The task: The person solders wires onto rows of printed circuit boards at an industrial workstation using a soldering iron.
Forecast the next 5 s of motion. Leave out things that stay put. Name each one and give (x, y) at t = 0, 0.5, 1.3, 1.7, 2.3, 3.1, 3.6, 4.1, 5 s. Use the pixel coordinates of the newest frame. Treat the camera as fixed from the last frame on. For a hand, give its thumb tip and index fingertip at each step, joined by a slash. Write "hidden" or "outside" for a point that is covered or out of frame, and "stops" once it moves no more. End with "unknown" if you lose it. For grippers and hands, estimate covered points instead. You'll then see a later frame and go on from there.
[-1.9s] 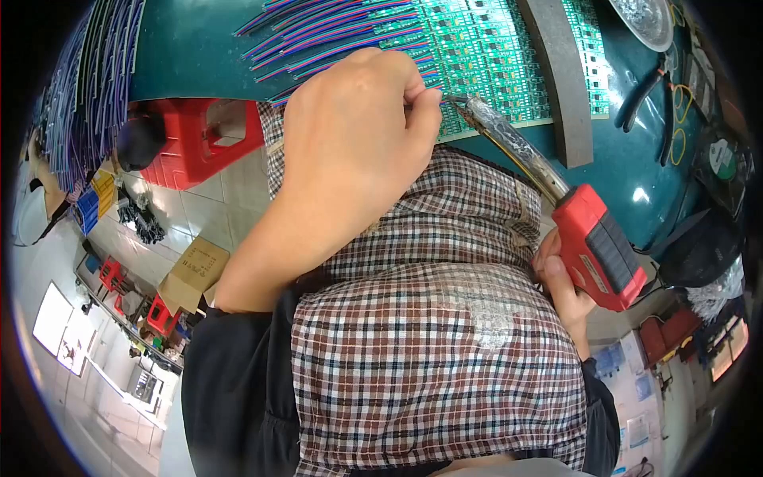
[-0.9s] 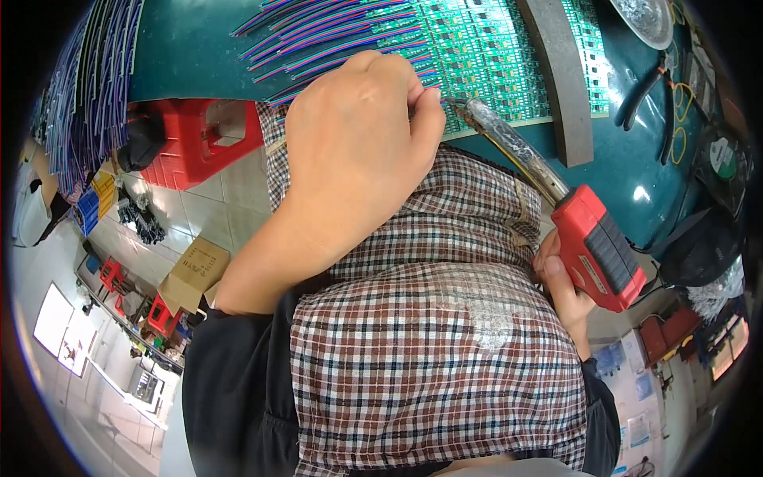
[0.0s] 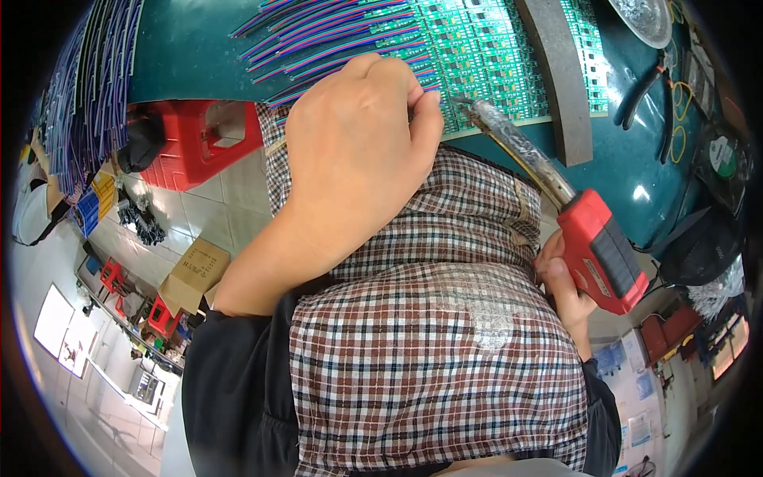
multicolored ribbon wire: (410, 110) (410, 105) (353, 110) hidden hidden hidden hidden hidden hidden
multicolored ribbon wire: hidden hidden hidden (321, 36) (400, 122) (406, 122) (408, 123) stops
left hand: (426, 94)/(398, 104) (424, 93)/(395, 103) outside (357, 13)/(348, 9) (426, 112)/(402, 115) stops

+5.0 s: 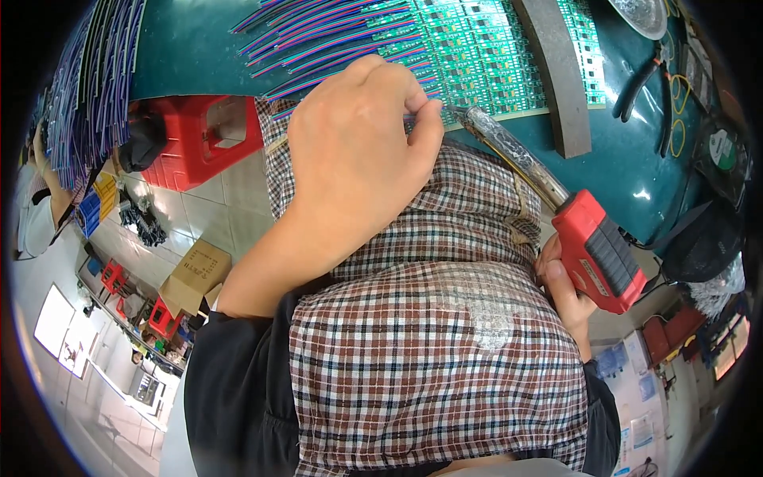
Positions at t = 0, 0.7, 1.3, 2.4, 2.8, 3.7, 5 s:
red soldering gun: (573, 224) (585, 225) (585, 221) (591, 224) (576, 225) (577, 222) (574, 229)
multicolored ribbon wire: (409, 119) (410, 118) (358, 119) hidden hidden hidden hidden
multicolored ribbon wire: hidden hidden hidden (392, 120) (411, 126) (416, 128) (418, 128)
left hand: (422, 102)/(403, 110) (425, 105)/(404, 112) outside (420, 113)/(413, 103) (429, 122)/(413, 122) stops
right hand: (538, 263)/(544, 252) (547, 263)/(553, 236) (550, 259)/(557, 233) (551, 259)/(559, 232) (541, 267)/(549, 233) (542, 260)/(546, 249) (540, 267)/(545, 248)

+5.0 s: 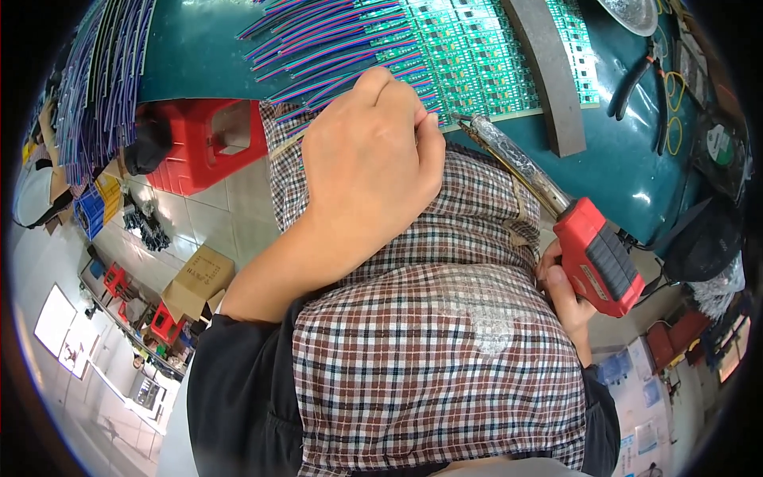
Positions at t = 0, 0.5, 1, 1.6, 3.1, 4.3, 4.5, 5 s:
red soldering gun: (573, 230) (569, 228) (566, 227) (565, 232) (570, 231) (520, 3) (545, 16) (562, 14)
green circuit board panel: (483, 51) (483, 51) (483, 51) (483, 51) (483, 51) (457, 28) (452, 29) (437, 33)
dark metal weight bar: (552, 67) (552, 67) (552, 67) (552, 67) (552, 67) outside outside outside
right hand: (540, 268)/(545, 250) (539, 266)/(543, 246) (539, 266)/(544, 251) (536, 272)/(543, 249) (538, 268)/(543, 247) (518, 69)/(561, 27) (526, 67)/(576, 32) (548, 65)/(594, 31)

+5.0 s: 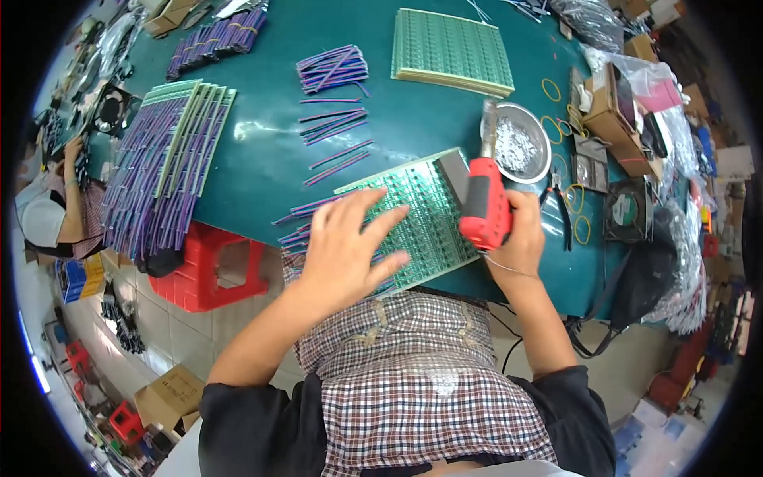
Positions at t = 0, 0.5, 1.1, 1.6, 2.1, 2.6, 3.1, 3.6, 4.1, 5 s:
red soldering gun: (485, 185) (566, 250) (536, 258) (512, 252) (497, 243) (500, 242) (507, 243) stops
dark metal weight bar: (458, 181) (473, 203) stops
multicolored ribbon wire: hidden hidden (344, 164) (361, 195) (365, 196) hidden hidden hidden hidden (367, 195)
left hand: (395, 253)/(395, 207) (352, 155)/(346, 150) (353, 165)/(347, 159) (374, 188)/(358, 195) (372, 184)/(356, 193) (374, 184)/(358, 192) stops
right hand: (479, 222)/(504, 193) (518, 297)/(536, 270) (492, 303)/(503, 269) (480, 302)/(487, 270) (471, 294)/(471, 278) (475, 288)/(482, 281) (477, 292)/(485, 280) (475, 289)/(485, 283) (481, 288)/(486, 272) (478, 293)/(488, 283)

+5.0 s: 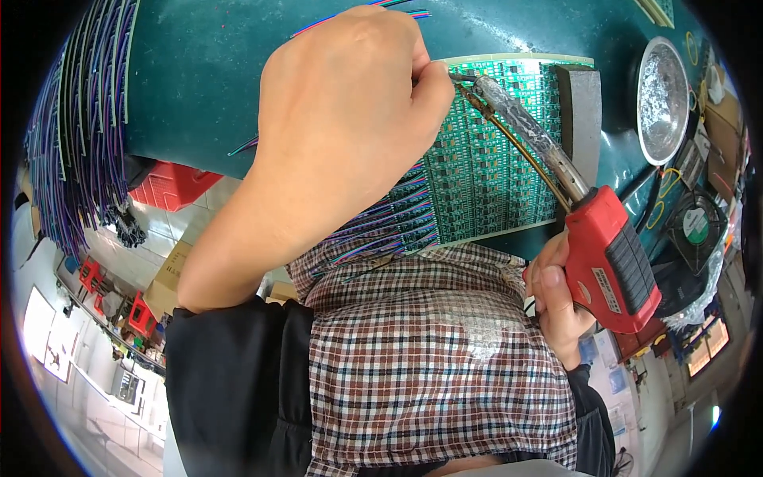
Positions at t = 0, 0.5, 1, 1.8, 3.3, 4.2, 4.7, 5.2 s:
red soldering gun: (593, 218) (595, 225) (602, 227) (612, 233) (586, 225) (589, 226) (583, 223) (590, 230)
multicolored ribbon wire: (415, 81) (411, 81) (415, 82) (367, 97) stops
multicolored ribbon wire: (417, 13) (417, 13) (417, 13) (356, 31) (400, 101) (407, 100) stops
left hand: (438, 70)/(405, 71) (440, 69)/(405, 74) (439, 71)/(406, 75) (393, 23)/(374, 14) (431, 79)/(400, 88) (429, 77)/(401, 87) (432, 80)/(403, 86) (437, 80)/(403, 84)
right hand: (538, 268)/(552, 252) (540, 272)/(553, 249) (541, 272)/(557, 258) (558, 275)/(563, 267) (534, 271)/(548, 245) (535, 270)/(549, 249) (534, 269)/(548, 255) (537, 273)/(552, 254)

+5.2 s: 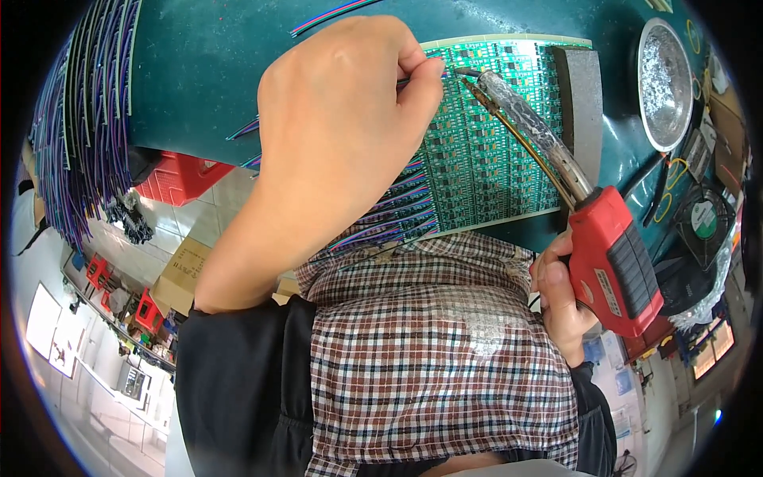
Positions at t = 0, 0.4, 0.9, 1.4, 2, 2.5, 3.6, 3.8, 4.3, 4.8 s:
red soldering gun: (596, 219) (589, 217) (595, 224) (589, 222) (611, 224) (614, 229) (590, 221) (586, 221) (594, 223) (583, 221)
multicolored ribbon wire: (402, 83) (405, 83) (404, 83) (403, 82) (405, 80) (373, 91) hidden hidden hidden hidden
multicolored ribbon wire: (348, 6) (348, 6) (348, 6) (348, 6) (348, 6) hidden (393, 96) (391, 96) (394, 97) (402, 98)
left hand: (433, 65)/(400, 70) (432, 67)/(400, 72) (433, 67)/(401, 73) (435, 70)/(403, 72) (435, 68)/(400, 68) outside (424, 84)/(391, 84) (424, 81)/(388, 86) (422, 80)/(390, 87) (424, 83)/(395, 91)

